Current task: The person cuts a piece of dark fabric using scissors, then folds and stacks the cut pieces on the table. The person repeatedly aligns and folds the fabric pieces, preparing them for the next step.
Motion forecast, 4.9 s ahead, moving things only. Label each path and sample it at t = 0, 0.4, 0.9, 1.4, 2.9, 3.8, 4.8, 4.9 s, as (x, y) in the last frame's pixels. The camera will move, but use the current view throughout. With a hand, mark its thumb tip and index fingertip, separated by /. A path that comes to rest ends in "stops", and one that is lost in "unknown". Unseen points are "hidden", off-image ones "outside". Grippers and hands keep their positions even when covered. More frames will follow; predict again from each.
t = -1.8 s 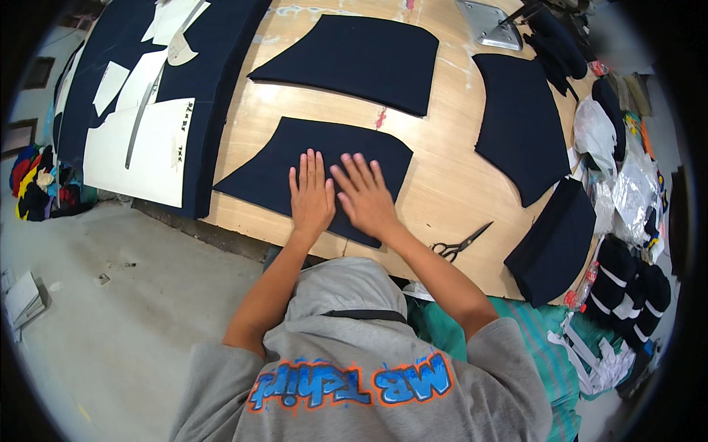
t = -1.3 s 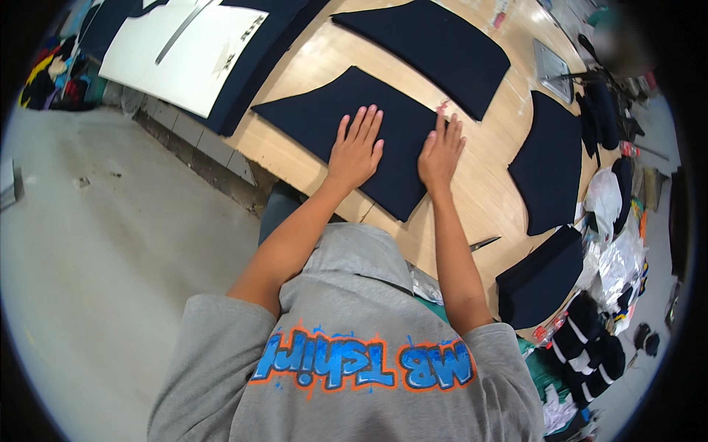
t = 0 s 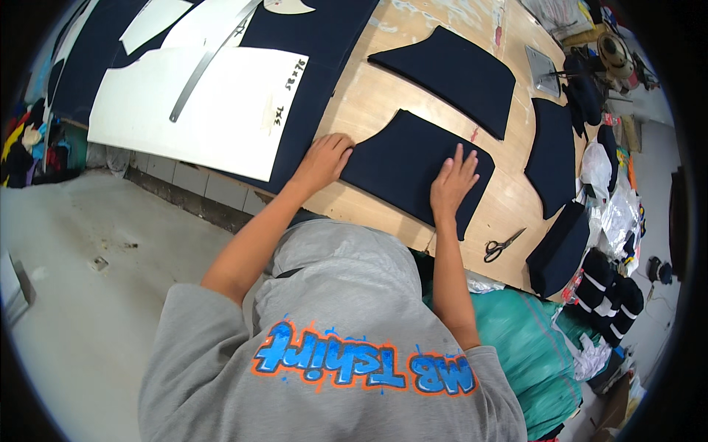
dark navy cut fabric piece: (456, 77) (456, 77) (457, 79) (458, 78) (495, 140) (453, 205) (421, 216) (421, 220)
left hand: (349, 152)/(351, 144) (354, 153)/(360, 139) (401, 79)/(404, 71) (406, 66)/(402, 63) outside (284, 111)/(268, 105) (290, 144)/(284, 141) (290, 142)/(284, 139)
right hand: (448, 161)/(461, 145) (442, 160)/(450, 145) (448, 106)/(451, 97) (447, 104)/(450, 97) (578, 229)/(590, 214) (536, 282)/(545, 279) (515, 271)/(518, 268) (515, 272)/(518, 269)

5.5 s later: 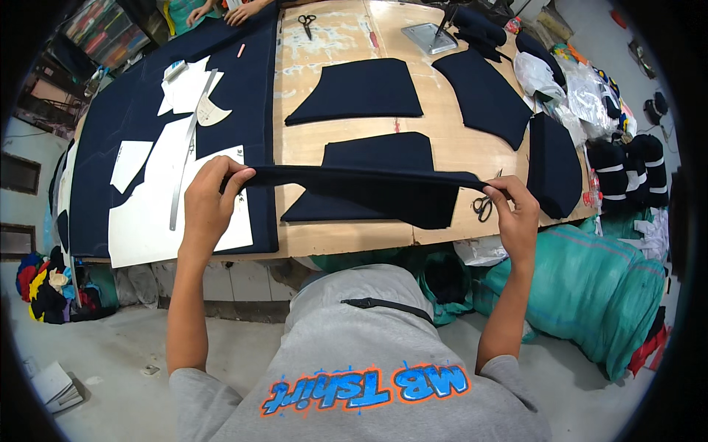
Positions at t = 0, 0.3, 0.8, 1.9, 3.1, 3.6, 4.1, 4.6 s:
dark navy cut fabric piece: (371, 190) (373, 182) (384, 136) (370, 176) (371, 172) (369, 168) (367, 177) (369, 178)
left hand: (249, 172)/(238, 174) (270, 154)/(258, 157) (278, 147)/(277, 145) (296, 197)/(292, 205) (252, 136)/(245, 148) (277, 190)/(275, 201) (287, 203)/(282, 211) (286, 197)/(273, 197)
right hand: (488, 189)/(490, 185) (483, 163)/(485, 160) (467, 169)/(466, 170) (436, 203)/(437, 207) (478, 134)/(478, 150) (438, 181)/(437, 194) (437, 200)/(438, 213) (442, 194)/(441, 209)

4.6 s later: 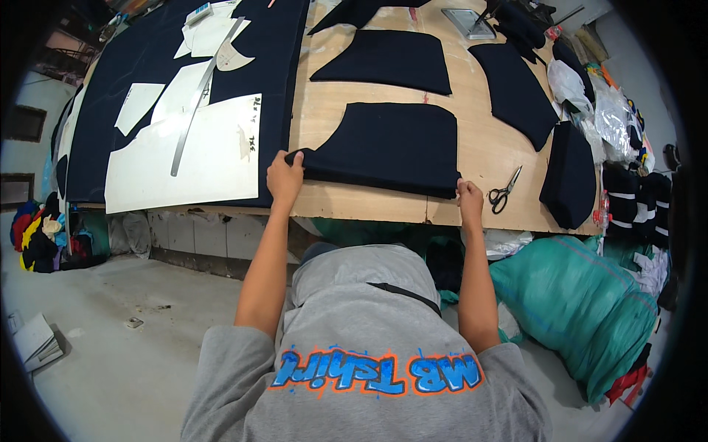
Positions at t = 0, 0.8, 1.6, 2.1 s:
dark navy cut fabric piece: (387, 146) (392, 97) (292, 76) (220, 85)
left hand: (297, 154)/(282, 153) (245, 15)/outside unknown
right hand: (458, 176)/(455, 190) (491, 153)/(493, 139) (456, 165)/(456, 135) (440, 184)/(431, 156)

